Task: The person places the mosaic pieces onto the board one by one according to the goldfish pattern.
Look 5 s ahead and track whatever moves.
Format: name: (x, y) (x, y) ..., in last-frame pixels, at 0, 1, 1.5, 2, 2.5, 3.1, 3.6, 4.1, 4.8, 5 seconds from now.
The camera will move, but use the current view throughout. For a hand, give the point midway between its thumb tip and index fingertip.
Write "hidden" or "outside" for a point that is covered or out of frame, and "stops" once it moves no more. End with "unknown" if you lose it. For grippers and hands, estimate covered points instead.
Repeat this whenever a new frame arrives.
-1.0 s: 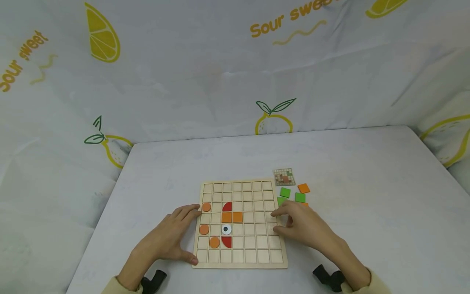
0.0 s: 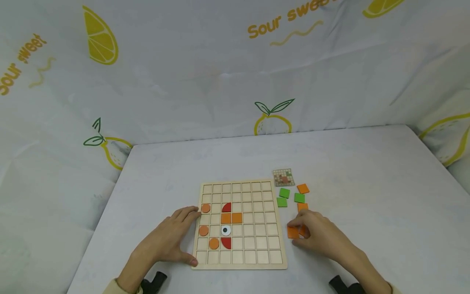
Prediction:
orange square tile: (293, 233) (284, 227) (269, 228) (252, 229) (239, 231) stops
right hand: (297, 238) (287, 230) (272, 232) (255, 231) (240, 234) (240, 231) (239, 232) (246, 231) (285, 231) (294, 233)

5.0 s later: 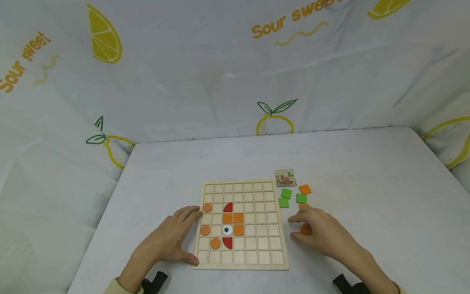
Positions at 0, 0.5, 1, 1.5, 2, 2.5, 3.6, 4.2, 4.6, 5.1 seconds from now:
orange square tile: (305, 230) (306, 232) (305, 234) (302, 234) (294, 232) (279, 232) (241, 241) stops
right hand: (296, 233) (306, 238) (308, 240) (304, 240) (295, 236) (281, 236) (242, 245) (238, 247) (239, 247) (253, 238)

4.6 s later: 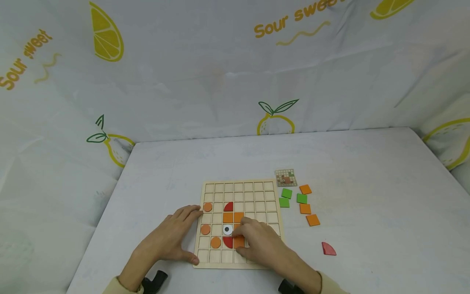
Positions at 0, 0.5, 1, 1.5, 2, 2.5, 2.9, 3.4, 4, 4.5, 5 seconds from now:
orange square tile: (305, 208) (305, 208) (305, 208) (305, 208) (305, 209) (304, 212) (299, 213) (294, 214) (278, 214) (264, 215) (254, 215)
right hand: (240, 246) (253, 238) (275, 225) (298, 216) (305, 215) (305, 218) (302, 218) (297, 218) (280, 217) (266, 218) (256, 218)

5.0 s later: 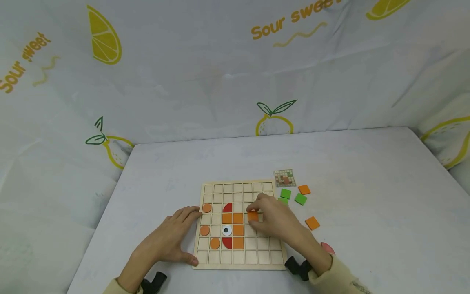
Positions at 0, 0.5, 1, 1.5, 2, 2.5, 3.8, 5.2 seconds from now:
orange square tile: (312, 223) (312, 223) (312, 223) (312, 223) (312, 223) hidden (313, 223) (300, 221)
right hand: (255, 219) (250, 221) (250, 220) (251, 221) (266, 221) (288, 223) (314, 229) (301, 226)

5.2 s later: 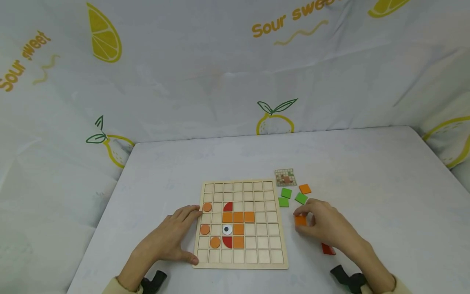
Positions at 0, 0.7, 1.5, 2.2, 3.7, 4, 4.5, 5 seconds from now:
orange square tile: (300, 220) (279, 220) (265, 223) (251, 230) stops
right hand: (301, 226) (280, 224) (265, 228) (252, 233) (271, 210) (283, 200) (299, 190) (306, 191)

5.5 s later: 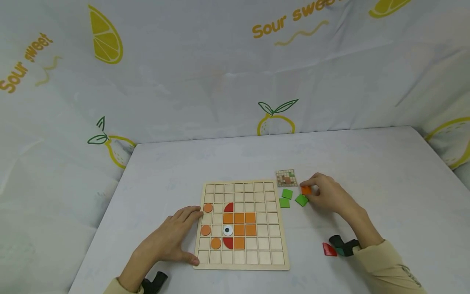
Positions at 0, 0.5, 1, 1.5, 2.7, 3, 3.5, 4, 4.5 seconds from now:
orange square tile: (306, 190) (306, 190) (297, 195) (282, 206) (254, 237) (252, 240) stops
right hand: (310, 194) (310, 194) (300, 199) (285, 209) (256, 240) (253, 244) (253, 246) (257, 244) (267, 238)

